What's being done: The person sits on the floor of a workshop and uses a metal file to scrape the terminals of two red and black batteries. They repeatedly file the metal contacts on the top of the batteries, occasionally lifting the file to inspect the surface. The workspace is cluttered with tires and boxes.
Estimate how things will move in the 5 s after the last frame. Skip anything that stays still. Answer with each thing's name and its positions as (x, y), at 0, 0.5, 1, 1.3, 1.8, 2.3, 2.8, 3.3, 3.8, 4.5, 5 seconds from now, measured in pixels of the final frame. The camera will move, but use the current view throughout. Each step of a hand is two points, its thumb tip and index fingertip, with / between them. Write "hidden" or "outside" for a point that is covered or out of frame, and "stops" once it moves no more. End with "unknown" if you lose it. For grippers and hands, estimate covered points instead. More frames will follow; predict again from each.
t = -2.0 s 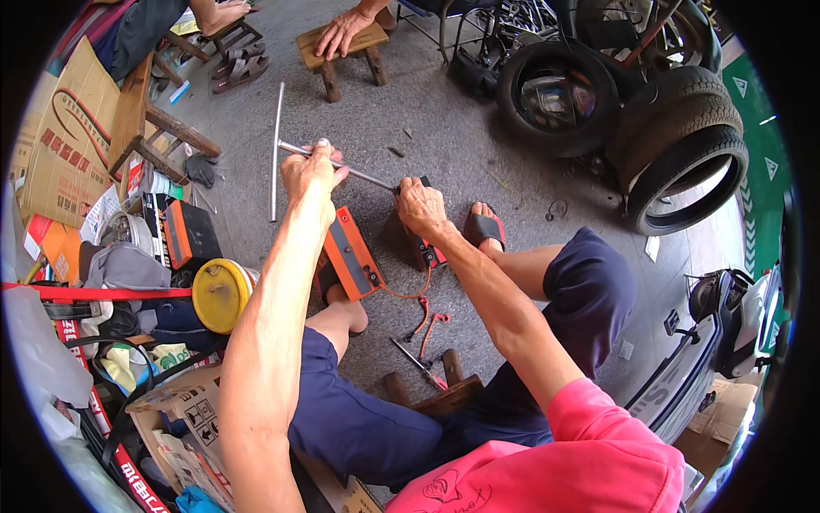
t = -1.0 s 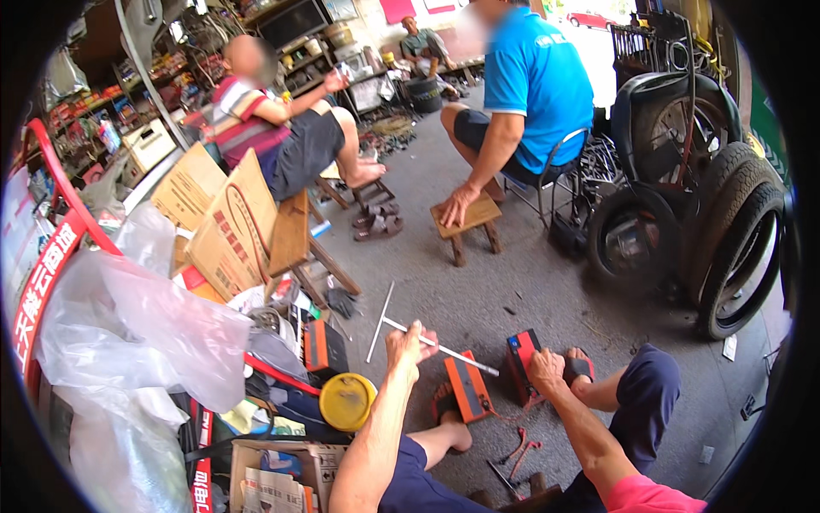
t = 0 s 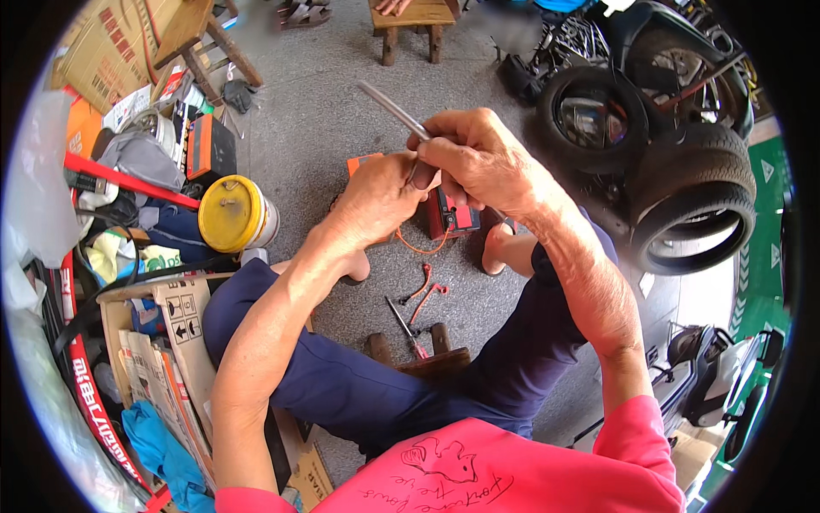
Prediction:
metal T-handle socket wrench: (420, 160) (428, 165) (420, 166) (420, 167) (407, 157) (391, 179) (394, 183) (386, 178) (383, 182) stops
left hand: (426, 181)/(420, 185) (421, 206)/(414, 191) (412, 205)/(409, 195) (412, 206)/(410, 194) (421, 198)/(416, 196) (416, 202)/(412, 193) (421, 172)/(417, 186) (419, 169)/(418, 183) (402, 193)/(413, 183) (410, 170)/(399, 190) (396, 191)/(403, 173)
right hand: (428, 148)/(426, 166) (443, 149)/(435, 165) (434, 154)/(431, 166) (431, 158)/(435, 167) (405, 176)/(404, 135) (358, 221)/(377, 185) (380, 214)/(423, 178) (551, 72)/(562, 81) (528, 113)/(542, 123) (406, 253)/(414, 255) (386, 228)/(390, 216)

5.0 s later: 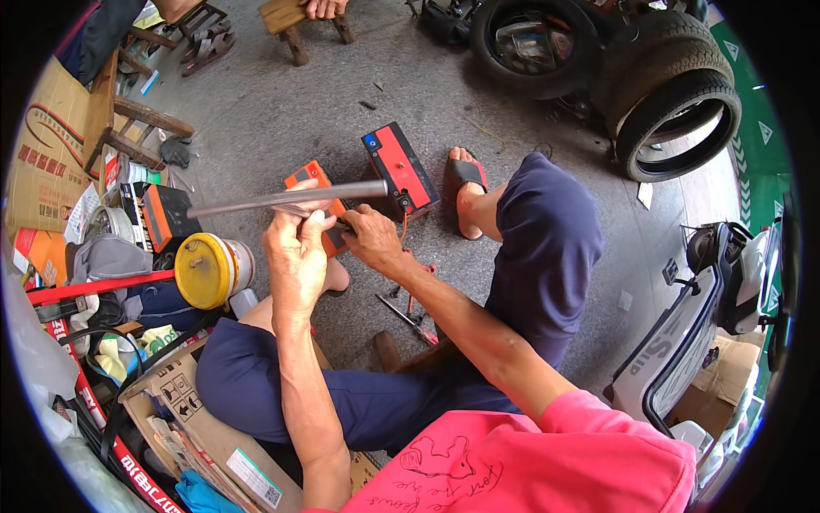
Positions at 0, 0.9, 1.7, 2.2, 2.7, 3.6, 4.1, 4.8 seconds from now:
metal T-handle socket wrench: (300, 209) (298, 205) (294, 209) (267, 236) (251, 245) (247, 250) (254, 250) (398, 240)
left hand: (319, 209)/(320, 188) (320, 204)/(318, 179) (314, 188)/(329, 198) (247, 200)/(294, 212) (227, 212)/(277, 217) (212, 228)/(260, 226) (224, 231)/(273, 224) (387, 234)/(378, 223)
right hand: (346, 234)/(346, 220) (344, 234)/(348, 224) (346, 233)/(349, 224) (349, 243)/(349, 231) (344, 236)/(343, 230) (335, 239)/(339, 222) (340, 235)/(344, 224) (388, 248)/(389, 243)

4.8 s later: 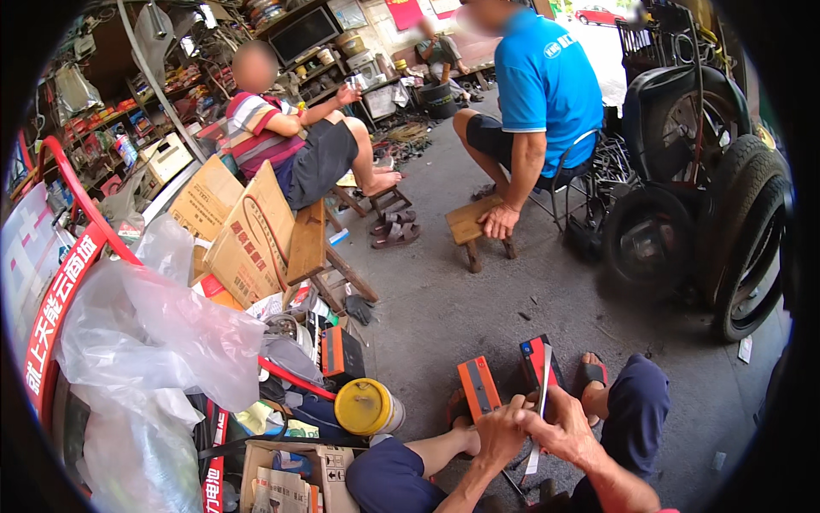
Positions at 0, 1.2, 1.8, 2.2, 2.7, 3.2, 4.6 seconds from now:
metal T-handle socket wrench: (537, 410) (595, 349) (586, 358) (584, 359) (562, 355) (555, 381) (546, 376)
orange battery jumper cable: hidden (522, 426) (522, 426) (522, 426) (522, 426) hidden (580, 392)
left hand: (530, 408)/(526, 401) (594, 377)/(571, 353) (587, 387)/(563, 364) (586, 386)/(562, 363) (577, 380)/(559, 365) (499, 403)/(491, 390) (559, 377)/(556, 370)
right hand: (532, 410)/(532, 410) (600, 343)/(599, 344) (585, 356)/(589, 356) (586, 356)/(586, 355) (563, 366)/(559, 342) (524, 399)/(539, 391) (534, 394)/(543, 385)

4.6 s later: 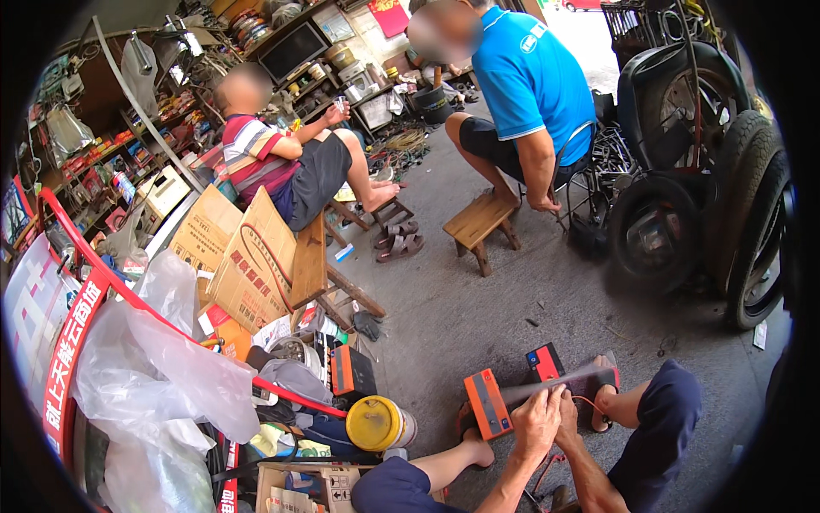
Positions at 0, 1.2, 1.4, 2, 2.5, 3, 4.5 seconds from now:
metal T-handle socket wrench: (548, 391) (538, 400) (550, 395) (560, 385) (549, 388) (509, 413) (456, 455)
orange battery jumper cable: (587, 401) hidden hidden hidden hidden hidden (543, 451)
left hand: (562, 392)/(558, 384) (561, 389)/(548, 384) (561, 382)/(556, 387) (561, 389)/(559, 380) (561, 381)/(554, 389) (497, 400)/(517, 421) (419, 442)/(460, 452)
right hand: (541, 405)/(550, 394) (549, 404)/(552, 400) (547, 405)/(553, 400) (546, 404)/(552, 399) (552, 401)/(557, 398) (548, 414)/(554, 405) (540, 436)/(535, 433)

